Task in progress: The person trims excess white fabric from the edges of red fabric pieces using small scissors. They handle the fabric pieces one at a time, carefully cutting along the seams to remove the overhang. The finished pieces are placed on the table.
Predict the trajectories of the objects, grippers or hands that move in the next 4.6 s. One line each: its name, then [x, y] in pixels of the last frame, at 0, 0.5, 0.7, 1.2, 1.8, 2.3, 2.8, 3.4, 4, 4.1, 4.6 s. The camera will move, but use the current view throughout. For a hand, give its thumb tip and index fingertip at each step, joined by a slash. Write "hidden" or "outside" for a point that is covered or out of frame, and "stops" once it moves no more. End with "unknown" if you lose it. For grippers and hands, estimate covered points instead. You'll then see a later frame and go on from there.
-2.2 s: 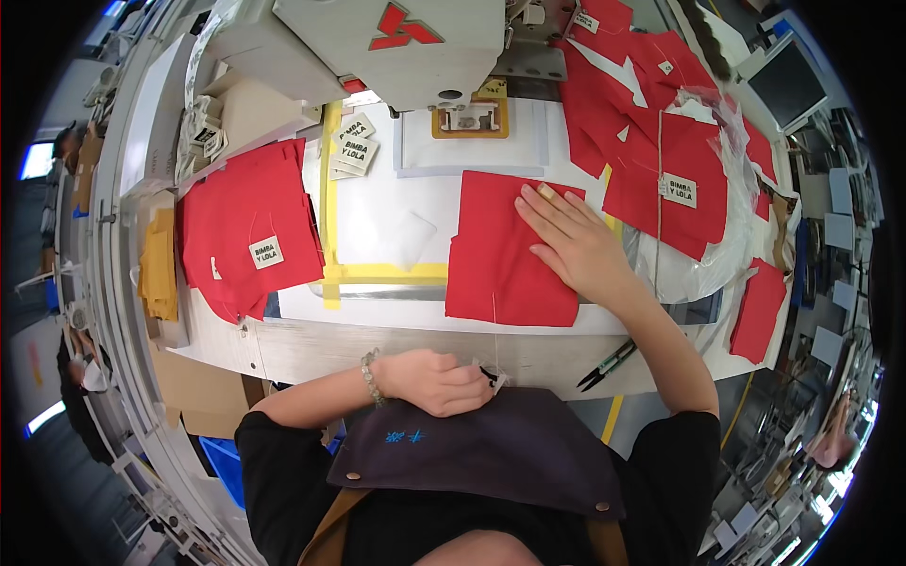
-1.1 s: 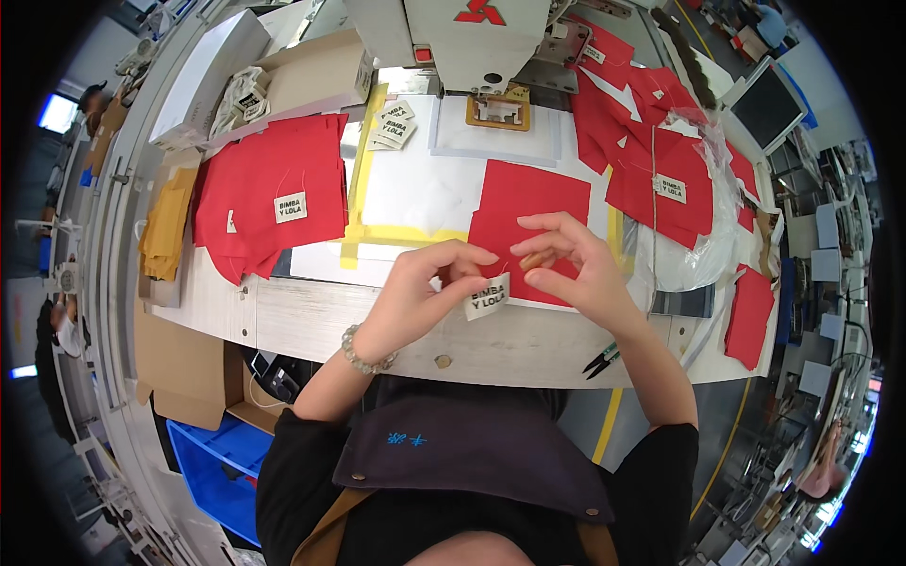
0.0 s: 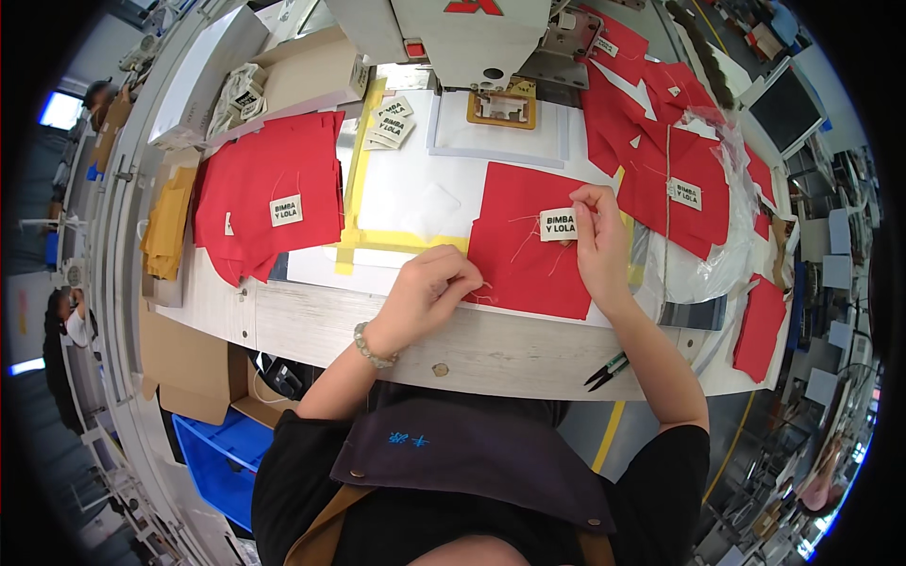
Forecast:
cream BIMBA Y LOLA label: [559, 225] [561, 224] [561, 224] [560, 224] [559, 226] [559, 227] [558, 228] [559, 227] [559, 232] [558, 245] [551, 306]
left hand: [474, 288]/[476, 287] [508, 282]/[504, 271] [509, 276]/[504, 268] [505, 276]/[505, 272] [507, 277]/[505, 269] [499, 272]/[500, 269] [484, 289]/[509, 274] [482, 319]/[483, 294] [507, 304]/[516, 264] [520, 279]/[521, 218] [523, 304]/[540, 270]
right hand: [579, 206]/[573, 199] [581, 205]/[576, 199] [582, 205]/[577, 199] [581, 206]/[576, 200] [579, 207]/[574, 201] [580, 207]/[575, 202] [580, 207]/[575, 202] [580, 207]/[575, 204] [581, 214]/[577, 211] [583, 229]/[584, 225] [551, 311]/[546, 293]

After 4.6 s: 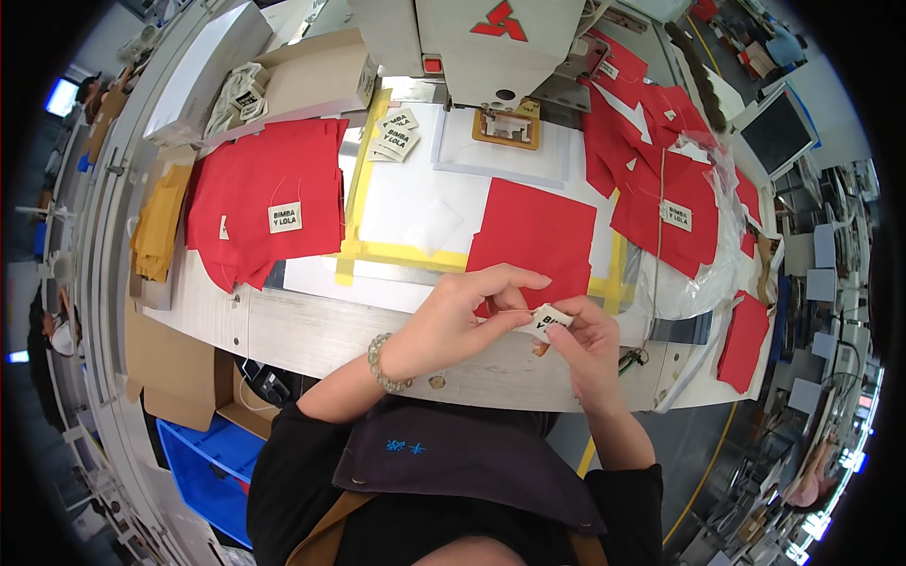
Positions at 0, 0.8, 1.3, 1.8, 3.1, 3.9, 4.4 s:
cream BIMBA Y LOLA label: [549, 323] [554, 335] [546, 326] [549, 336] [539, 331] [529, 289] [517, 264]
left hand: [523, 320]/[541, 288] [531, 339]/[526, 307] [525, 319]/[535, 308] [496, 298]/[505, 292] [525, 334]/[532, 297] [505, 295]/[506, 260] [475, 270]/[478, 234]
right hand: [548, 327]/[543, 310] [542, 340]/[543, 336] [537, 331]/[543, 327] [544, 334]/[545, 331] [558, 320]/[539, 322] [508, 405]/[503, 396] [513, 409]/[518, 402]

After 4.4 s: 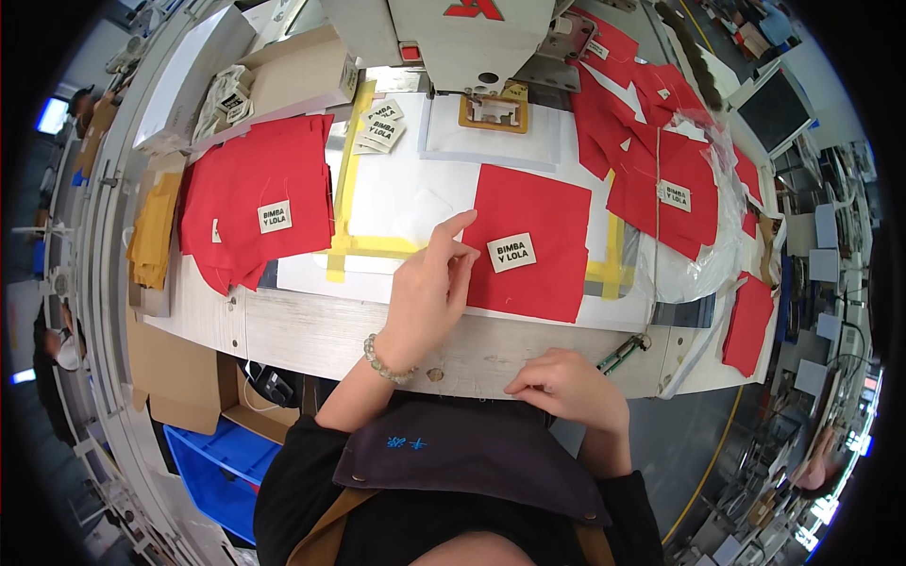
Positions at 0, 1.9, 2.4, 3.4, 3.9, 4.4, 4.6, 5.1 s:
cream BIMBA Y LOLA label: [511, 252] [544, 309] [549, 321] [555, 313] [535, 258] stops
left hand: [468, 260]/[470, 223] [501, 306]/[507, 293] [509, 310]/[523, 295] [482, 313]/[493, 309] [464, 348]/[481, 323] [463, 401]/[495, 376] [467, 403]/[498, 372] [461, 418]/[498, 415]
right hand: [514, 400]/[519, 393] [532, 320]/[577, 311] [537, 323]/[580, 330] [552, 312]/[571, 306] [533, 262]/[534, 237] [530, 256]/[526, 224] [534, 250]/[529, 222] [605, 233]/[603, 213]

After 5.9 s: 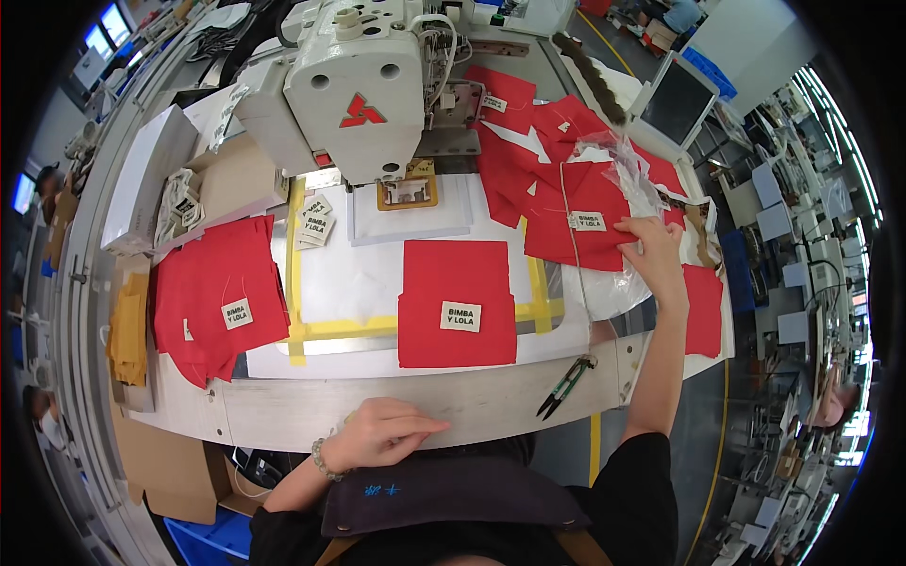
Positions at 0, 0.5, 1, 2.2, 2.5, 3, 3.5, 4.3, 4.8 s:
red fabric piece with label and white backing: [580, 219] [648, 232] [494, 408] [456, 381] [456, 380] [436, 393] [429, 381] stops
black and green thread snips: [563, 388] [563, 388] hidden [559, 386] [542, 386] [449, 389] [466, 379] stops
left hand: [425, 433]/[446, 427] [427, 416]/[447, 410] [482, 415]/[460, 319] [466, 375]/[467, 353] [458, 371]/[462, 353] [432, 374]/[437, 364] [435, 373]/[438, 356] [435, 372]/[438, 359] [440, 377]/[442, 363]
right hand: [624, 249]/[621, 226] [699, 238]/[698, 231] [531, 354]/[540, 368] [569, 388]/[564, 379] [526, 392]/[529, 362] [452, 392]/[447, 362] [465, 383]/[464, 356] [463, 385]/[462, 359] [471, 383]/[461, 364]

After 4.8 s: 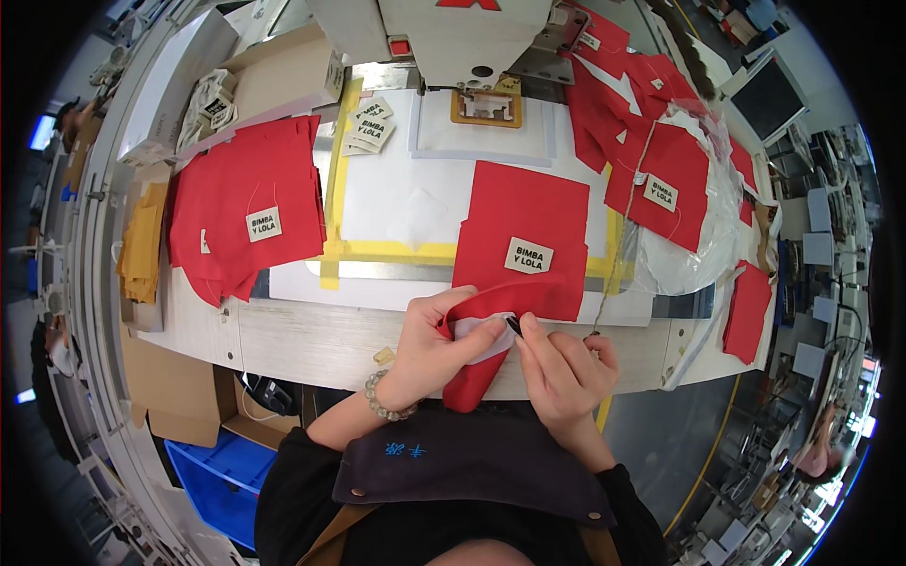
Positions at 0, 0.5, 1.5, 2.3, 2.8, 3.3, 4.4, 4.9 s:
red fabric piece with label and white backing: [486, 331] [489, 339] [488, 337] [498, 334] [510, 322] [495, 304] [488, 282] [490, 286]
black and green thread snips: [518, 330] [523, 331] [527, 339] [556, 348] [594, 319] [576, 312] [557, 330] [548, 321]
left hand: [499, 325]/[502, 309] [503, 333]/[507, 311] [501, 336]/[501, 319] [509, 331]/[510, 310] [520, 346]/[520, 319] [502, 327]/[502, 308] [506, 306]/[500, 284] [505, 307]/[504, 293]
right hand: [529, 337]/[528, 316] [529, 336]/[529, 316] [528, 343]/[535, 318] [545, 341]/[567, 307] [539, 319]/[553, 324] [526, 312]/[531, 307] [536, 325]/[556, 284] [534, 318]/[549, 287]

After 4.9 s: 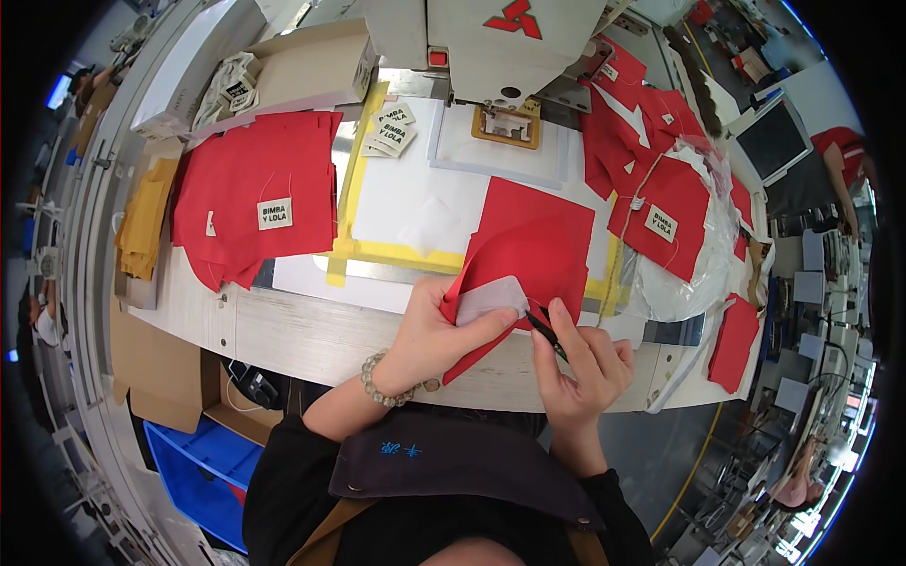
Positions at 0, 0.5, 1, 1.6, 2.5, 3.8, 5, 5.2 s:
red fabric piece with label and white backing: [495, 297] [496, 300] [496, 305] [501, 312] [506, 311] [507, 306] stops
black and green thread snips: [548, 335] [546, 338] [535, 331] [550, 340] [543, 340] [608, 341] [533, 340] hidden
left hand: [509, 318]/[508, 305] [510, 320]/[508, 310] [511, 325]/[506, 317] [520, 331]/[515, 319] [524, 336]/[520, 323] [501, 317]/[501, 305] [502, 331]/[504, 311] [502, 330]/[503, 317]
right hand: [534, 331]/[553, 303] [534, 335]/[553, 308] [538, 340]/[547, 316] [545, 343]/[555, 320] [548, 347]/[559, 325] [573, 326]/[598, 296] [528, 347]/[548, 317] unknown

